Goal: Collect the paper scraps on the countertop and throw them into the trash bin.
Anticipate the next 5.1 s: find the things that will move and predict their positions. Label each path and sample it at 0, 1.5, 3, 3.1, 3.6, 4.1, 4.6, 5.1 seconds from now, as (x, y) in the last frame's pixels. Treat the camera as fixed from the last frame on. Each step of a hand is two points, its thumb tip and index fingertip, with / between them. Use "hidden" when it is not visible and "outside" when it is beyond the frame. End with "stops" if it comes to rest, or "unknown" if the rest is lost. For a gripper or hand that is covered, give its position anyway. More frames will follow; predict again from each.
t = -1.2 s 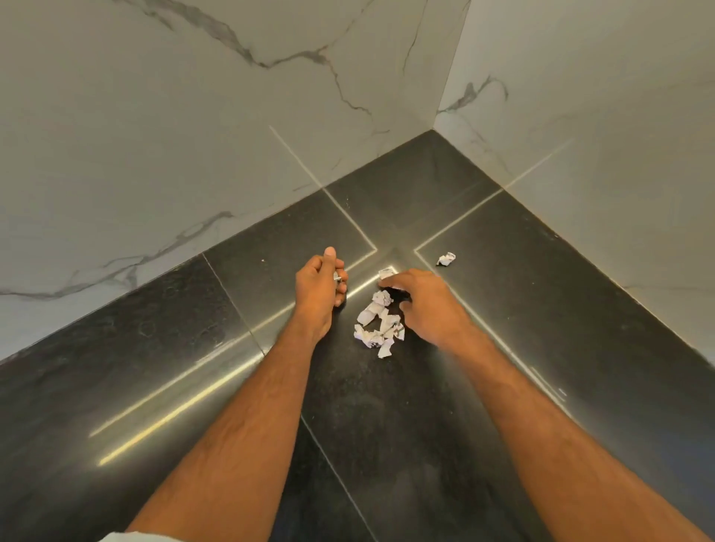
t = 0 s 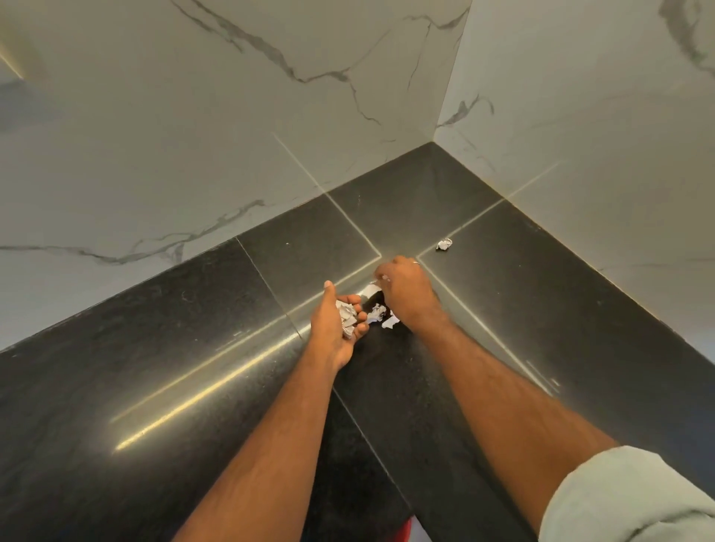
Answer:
bunch of white paper scraps: (347, 317) (345, 337) (334, 351) (338, 350) (341, 350) (330, 337) (337, 341) (333, 355)
small crumpled paper ball: (445, 244) (407, 291) (408, 306) (408, 307) hidden hidden hidden hidden
crumpled paper scrap: (377, 314) (377, 314) (377, 314) (377, 314) (377, 314) (377, 314) (380, 328) (384, 343)
left hand: (329, 283)/(360, 301) (337, 295)/(353, 315) (332, 308)/(341, 327) (335, 307)/(343, 325) (339, 306)/(349, 325) (328, 308)/(351, 320) (330, 311)/(340, 317) (333, 329)/(334, 331)
right hand: (385, 277)/(379, 277) (381, 297)/(383, 292) (391, 309)/(389, 301) (411, 306)/(407, 296) (387, 333)/(386, 332) (334, 335)/(328, 334) (351, 322)/(342, 309) (385, 351)/(371, 345)

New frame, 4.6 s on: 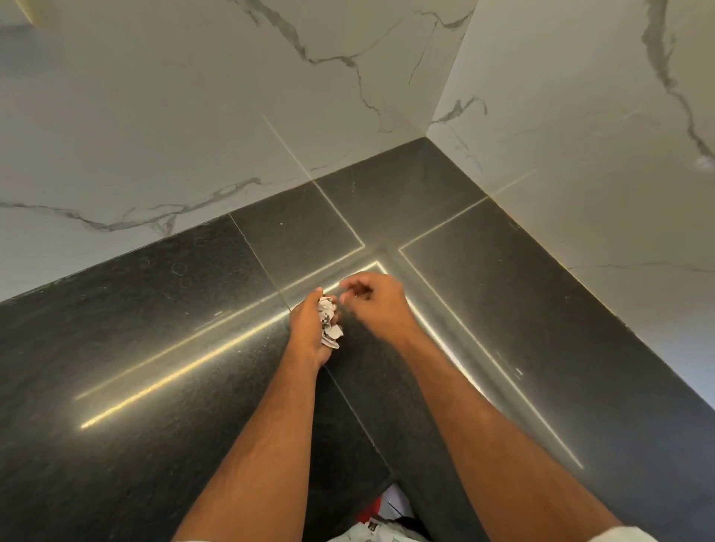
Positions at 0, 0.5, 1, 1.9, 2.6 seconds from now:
bunch of white paper scraps: (330, 321) (326, 333) (291, 413) outside (357, 537)
crumpled paper scrap: (368, 315) (370, 332) (339, 431) outside outside
left hand: (324, 291)/(333, 298) (327, 308)/(329, 310) (286, 381)/(290, 390) outside (352, 524)/(359, 519)
right hand: (346, 301)/(338, 289) (376, 331)/(362, 325) (324, 458)/(320, 418) outside outside/(368, 535)

